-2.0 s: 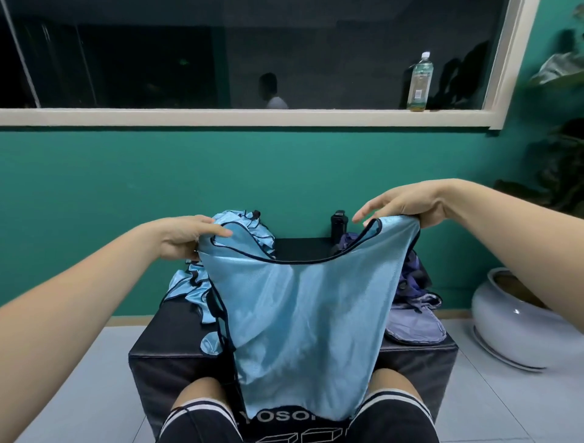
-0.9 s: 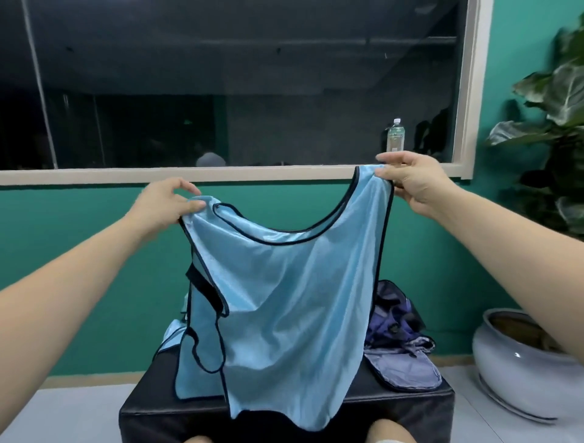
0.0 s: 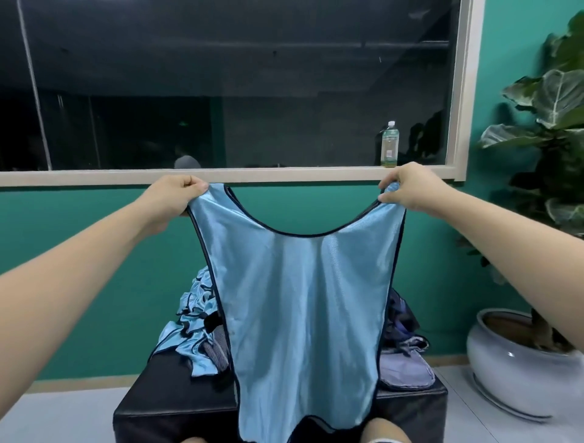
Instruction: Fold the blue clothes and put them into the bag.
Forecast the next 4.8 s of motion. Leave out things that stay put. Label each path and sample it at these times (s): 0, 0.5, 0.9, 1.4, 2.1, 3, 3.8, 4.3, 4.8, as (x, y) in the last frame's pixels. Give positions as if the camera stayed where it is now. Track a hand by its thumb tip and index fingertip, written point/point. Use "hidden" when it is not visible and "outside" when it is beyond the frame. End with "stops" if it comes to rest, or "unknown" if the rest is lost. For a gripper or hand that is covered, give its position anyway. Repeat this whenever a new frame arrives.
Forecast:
light blue sports bib with black trim: (301, 320) (294, 337) (293, 351) (287, 356) (285, 366) (289, 385) stops
purple duffel bag: (401, 324) (401, 324) (401, 324) (401, 324) (401, 324) (401, 324) (385, 324) stops
left hand: (208, 185)/(208, 197) (208, 201)/(207, 210) (231, 237)/(232, 244) (248, 267)/(247, 273) (251, 285)/(248, 281) (233, 299)/(236, 293) (312, 333)/(311, 323) (334, 337)/(328, 318) (273, 356)/(271, 343)
right hand: (379, 198)/(381, 190) (365, 195)/(361, 187) (345, 237)/(343, 228) (321, 274)/(320, 266) (315, 287)/(315, 280) (294, 320)/(302, 311) (342, 320)/(336, 305) (337, 309)/(338, 298) (297, 360)/(296, 348)

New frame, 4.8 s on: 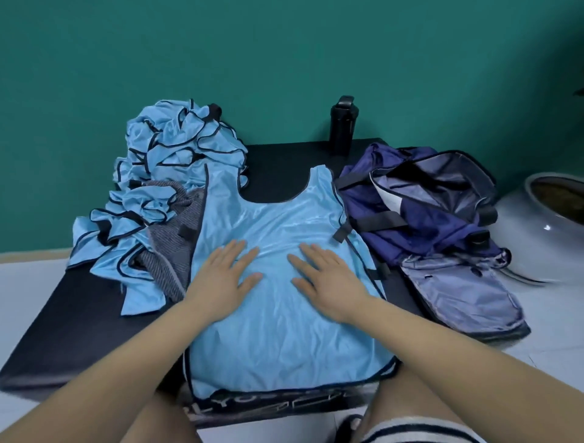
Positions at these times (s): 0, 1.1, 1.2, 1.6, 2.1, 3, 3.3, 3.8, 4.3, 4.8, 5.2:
light blue sports bib with black trim: (278, 288) (278, 288) (278, 288) (278, 288) (278, 288) (278, 288) (287, 279) (289, 272) (287, 271) (284, 268) (282, 267)
gray striped towel: (172, 242) (174, 248) (170, 249) (158, 250) (156, 263) stops
left hand: (258, 272)/(255, 246) (171, 249)/(162, 245) (164, 254)/(141, 258) (116, 249)/(105, 246) (183, 260)/(173, 251) (228, 223)/(222, 222) (225, 192)/(222, 196) (252, 182)/(252, 182) (236, 178)/(231, 174) (230, 172)/(221, 169) (223, 177)/(216, 170)
right hand: (296, 278)/(293, 254) (267, 249)/(270, 228) (267, 250)/(270, 228) (267, 250)/(271, 227) (267, 249)/(271, 227) (285, 206)/(292, 194) (315, 171)/(312, 168) (315, 179)/(320, 180) (311, 177)/(318, 178) (325, 159)/(327, 154) (324, 165)/(327, 162)

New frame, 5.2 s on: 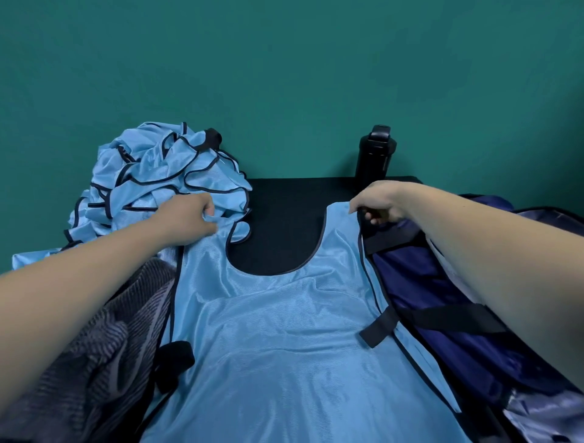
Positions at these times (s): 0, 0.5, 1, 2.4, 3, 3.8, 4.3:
light blue sports bib with black trim: (292, 361) (280, 339) (280, 408) outside outside outside outside
left hand: (216, 227)/(206, 217) (179, 159)/(170, 156) (152, 157)/(143, 160) outside outside (166, 417)/(146, 367) (148, 426)/(111, 384)
right hand: (352, 212)/(357, 209) (349, 160)/(362, 154) (388, 165)/(399, 156) outside (427, 429)/(458, 423) (434, 435)/(447, 378) outside/(448, 376)

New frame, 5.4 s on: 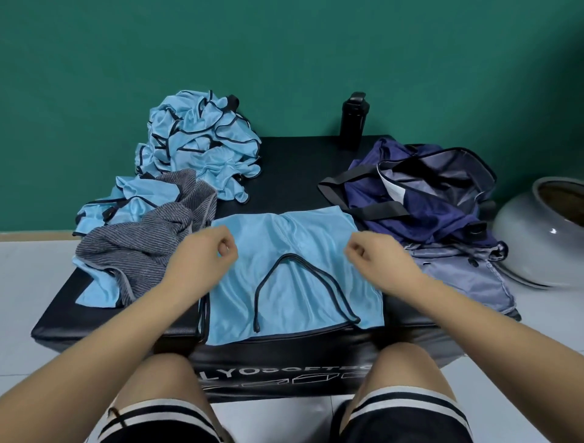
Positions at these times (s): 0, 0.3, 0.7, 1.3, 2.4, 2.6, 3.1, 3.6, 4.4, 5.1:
light blue sports bib with black trim: (292, 272) (289, 274) (292, 277) (292, 277) (293, 272) (294, 272) (298, 245) (284, 190) (241, 177) (304, 253)
left hand: (229, 249)/(231, 252) (225, 219)/(217, 214) (216, 234)/(214, 225) (216, 236)/(212, 227) (219, 234)/(223, 223) (226, 228)/(222, 205) (222, 188)/(214, 188) (194, 108)/(193, 103) (215, 54)/(226, 55) (322, 194)/(322, 168)
right hand: (348, 251)/(356, 258) (362, 222)/(353, 219) (357, 216)/(358, 213) (352, 215)/(356, 212) (325, 227)/(330, 216) (329, 223)/(332, 214) (353, 205)/(358, 197) (359, 165)/(356, 162) (257, 204)/(252, 198) (355, 297)/(348, 287)

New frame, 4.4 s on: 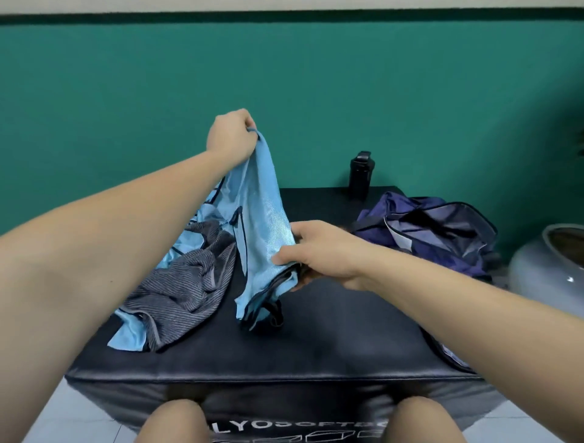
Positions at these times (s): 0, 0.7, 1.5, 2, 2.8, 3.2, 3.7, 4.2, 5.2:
light blue sports bib with black trim: (262, 233) (317, 301) (311, 297) (312, 296) (310, 299) (314, 299) (303, 320) (300, 325) (298, 303)
left hand: (244, 134)/(252, 134) (333, 245)/(333, 221) (242, 362)/(241, 349) (265, 352)/(252, 352) (265, 376)/(265, 358) (260, 361)/(260, 360) (249, 386)/(249, 386) (243, 305)/(246, 304) (256, 271)/(251, 262)
right hand: (277, 260)/(272, 254) (366, 346)/(360, 336) (339, 373)/(343, 355) (292, 353)/(299, 348) (341, 362)/(343, 348) (376, 383)/(365, 361) (385, 404)/(373, 397) (355, 306)/(350, 292) (339, 268)/(345, 262)

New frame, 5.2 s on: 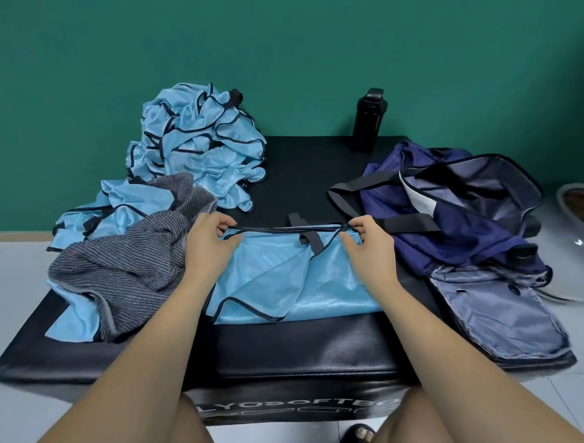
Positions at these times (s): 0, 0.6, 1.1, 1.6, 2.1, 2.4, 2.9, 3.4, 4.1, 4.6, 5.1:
light blue sports bib with black trim: (292, 274) (301, 275) (294, 277) (288, 271) (290, 262) (291, 261) (297, 282) (308, 273) (307, 273) (311, 266) (309, 273)
left hand: (242, 237)/(234, 225) (286, 312)/(280, 266) (240, 261)/(238, 259) (254, 249)/(252, 248) (278, 275)/(267, 229) (278, 267)/(258, 227) (245, 300)/(245, 292) (282, 352)/(287, 327) (275, 349)/(274, 335) (288, 317)/(289, 300) (260, 298)/(257, 286)
right hand: (343, 233)/(351, 227) (345, 236)/(343, 229) (337, 269)/(336, 269) (326, 257)/(315, 242) (314, 256)/(315, 218) (303, 270)/(303, 255) (296, 277)/(304, 254) (296, 319)/(299, 305) (285, 352)/(296, 324) (308, 312)/(308, 310) (340, 291)/(346, 294)

